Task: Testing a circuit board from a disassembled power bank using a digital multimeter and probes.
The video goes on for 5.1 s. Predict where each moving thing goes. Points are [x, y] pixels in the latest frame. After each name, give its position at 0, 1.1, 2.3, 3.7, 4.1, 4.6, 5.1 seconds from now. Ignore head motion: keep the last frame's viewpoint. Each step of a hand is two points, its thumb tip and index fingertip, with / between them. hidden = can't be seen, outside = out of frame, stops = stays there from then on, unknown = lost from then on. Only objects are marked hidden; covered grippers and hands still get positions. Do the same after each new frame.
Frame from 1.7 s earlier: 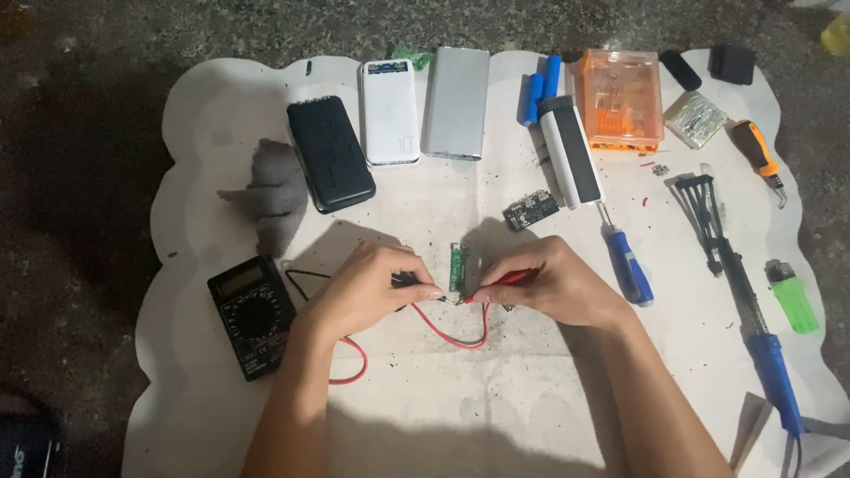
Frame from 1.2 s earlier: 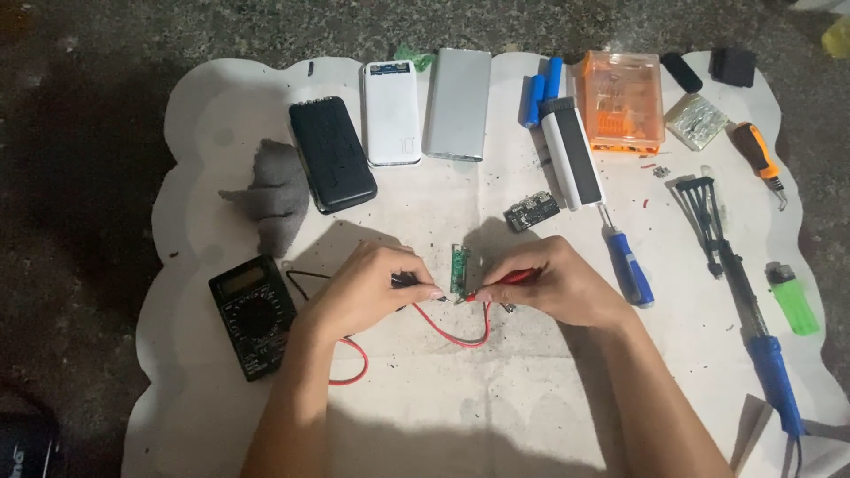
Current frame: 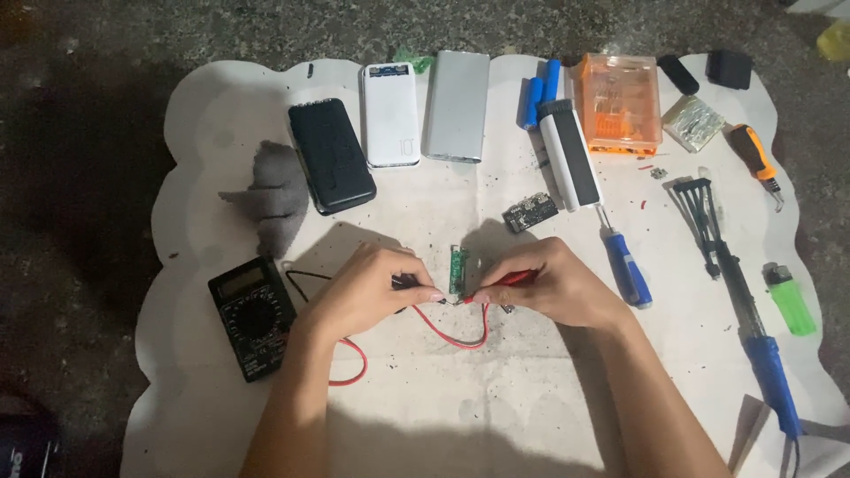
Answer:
black multimeter probe: [405, 283] [410, 281] [405, 264] [410, 261] [418, 268] [426, 262] [416, 276]
red multimeter probe: [510, 280] [511, 282] [526, 261] stops
left hand: [431, 295]/[430, 297] [435, 295]/[433, 297] [433, 277]/[432, 268] [437, 261]/[437, 259] [442, 264]/[438, 266] [440, 277]/[448, 270] [445, 269]/[433, 277]
right hand: [479, 300]/[473, 295] [479, 303]/[473, 297] [496, 279]/[488, 264] [496, 261]/[491, 253] [495, 262]/[493, 260] [495, 261]/[489, 269] [496, 257]/[497, 272]

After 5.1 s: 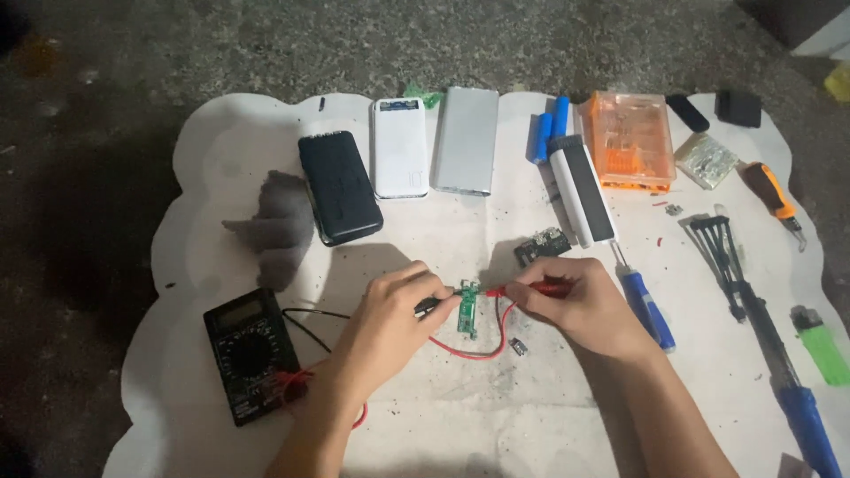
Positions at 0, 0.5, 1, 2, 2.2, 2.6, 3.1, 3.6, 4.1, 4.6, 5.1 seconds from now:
green circuit board: [467, 309] [467, 309] [467, 309] [467, 309] [467, 309] [467, 309] [470, 312] [471, 311] [467, 291] stops
black multimeter probe: [426, 305] [422, 297] [419, 289] [427, 295] [429, 293] [434, 300] [437, 300] [428, 294] [415, 278] stops
left hand: [457, 299]/[443, 308] [450, 294]/[444, 294] [448, 295]/[446, 294] [457, 289]/[444, 293] [463, 287]/[448, 287] [462, 294]/[450, 295] [463, 293]/[452, 297] [458, 291]/[449, 296] [445, 275]/[437, 277] stops
right hand: [509, 288]/[511, 304] [507, 302]/[506, 301] [510, 283]/[509, 286] [510, 293]/[506, 292] [504, 294]/[502, 295] [517, 286]/[515, 282] [508, 287]/[504, 286] [507, 286]/[505, 286] [514, 282]/[507, 277] [503, 294]/[498, 290] [506, 301]/[500, 296]

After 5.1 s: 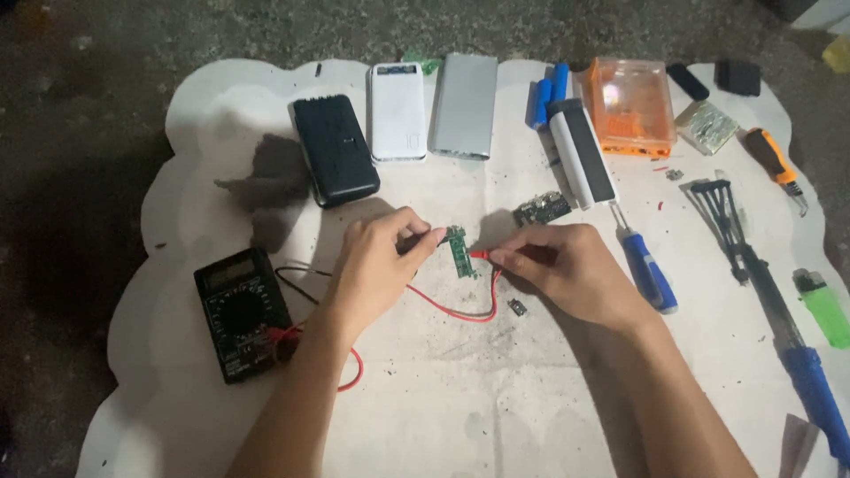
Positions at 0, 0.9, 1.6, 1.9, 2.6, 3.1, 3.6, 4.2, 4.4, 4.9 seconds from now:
green circuit board: [460, 252] [459, 256] [456, 248] [456, 246] [460, 247] [466, 245] [458, 251] [460, 233] [462, 217] [477, 192]
black multimeter probe: [409, 243] [422, 252] [422, 251] [420, 247] [404, 241] [417, 245] [417, 253] [408, 244] [401, 232] [428, 218]
red multimeter probe: [523, 255] [530, 270] [523, 278] [514, 277] [509, 284] [528, 267] [516, 277] [508, 273] [520, 257] [536, 234]
left hand: [440, 233]/[430, 236] [446, 243]/[434, 246] [442, 235]/[426, 251] [442, 231]/[426, 246] [435, 222]/[418, 247] [449, 229]/[439, 240] [441, 242]/[429, 248] [434, 229]/[415, 249] [430, 214]/[417, 234] [439, 212]/[439, 198]
right hand: [502, 263]/[495, 260] [502, 279]/[500, 277] [496, 279]/[513, 294] [494, 278]/[505, 287] [490, 279]/[482, 273] [491, 273]/[495, 272] [484, 280]/[490, 268] [501, 256]/[493, 254] [503, 247]/[491, 232] [518, 228]/[511, 213]

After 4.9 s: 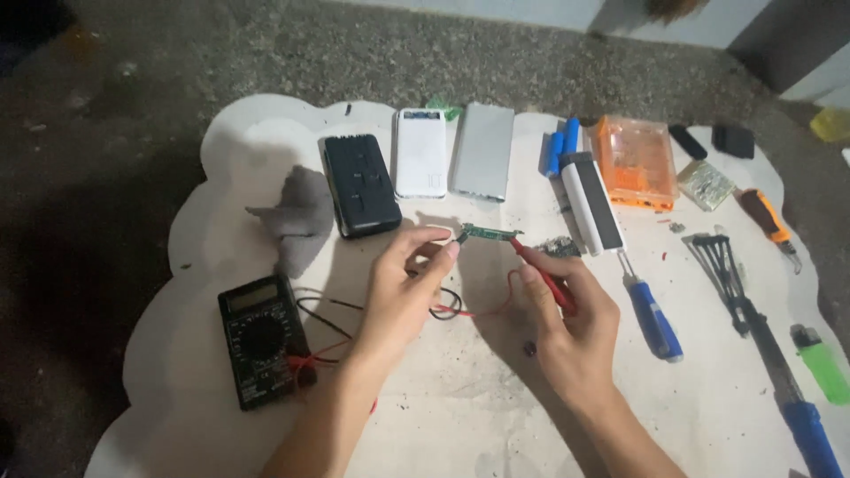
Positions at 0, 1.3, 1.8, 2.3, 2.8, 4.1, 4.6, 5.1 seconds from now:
green circuit board: [490, 234] [490, 232] [482, 224] [487, 226] [477, 229] [485, 230] [496, 238] [523, 277]
black multimeter probe: [441, 255] [449, 247] [447, 239] [451, 243] [449, 246] [456, 240] [464, 248] [484, 283]
red multimeter probe: [546, 278] [532, 277] [519, 255] [523, 254] [513, 263] [518, 266] [520, 285] [545, 275]
left hand: [453, 250]/[453, 236] [448, 242]/[453, 244] [446, 236]/[450, 247] [447, 240]/[453, 247] [445, 233]/[458, 239] [449, 242]/[456, 250] [457, 246]/[464, 252] [486, 294]/[492, 298]
right hand: [530, 271]/[522, 256] [528, 269]/[518, 245] [512, 272]/[497, 247] [524, 264]/[513, 248] [506, 275]/[494, 253] [525, 266]/[497, 254] [529, 277]/[491, 269] [532, 279]/[505, 261]

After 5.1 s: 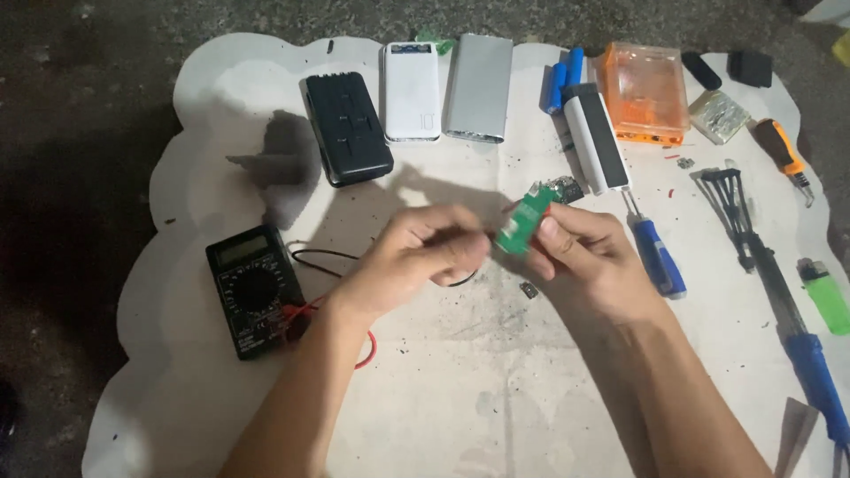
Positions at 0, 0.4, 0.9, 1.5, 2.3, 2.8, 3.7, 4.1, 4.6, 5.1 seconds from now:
green circuit board: [525, 219] [546, 237] [543, 241] [524, 224] [495, 194] [498, 196] [500, 219] [522, 198] [528, 173] [499, 171]
black multimeter probe: [483, 227] [505, 260] [501, 257] [460, 242] [498, 213] [499, 215] [464, 240] [511, 238] [495, 218] [458, 197]
red multimeter probe: [547, 216] [536, 221] [523, 226] [508, 233] [491, 229] [491, 219] [505, 244] [526, 239] [517, 215] [544, 224]
left hand: [485, 238]/[492, 243] [526, 260]/[524, 270] [523, 267]/[513, 274] [526, 249]/[511, 230] [504, 215]/[492, 216] [504, 216]/[496, 209] [493, 243]/[497, 234] [467, 208]/[468, 219] [501, 232]/[498, 213] [458, 202]/[460, 195]
right hand: [533, 222]/[505, 203] [535, 244]/[512, 242] [509, 254]/[500, 254] [512, 261]/[498, 248] [483, 251]/[482, 240] [491, 238]/[487, 265] [506, 258]/[486, 265] [524, 246]/[502, 251] [506, 246]/[505, 234] [556, 238]/[537, 233]

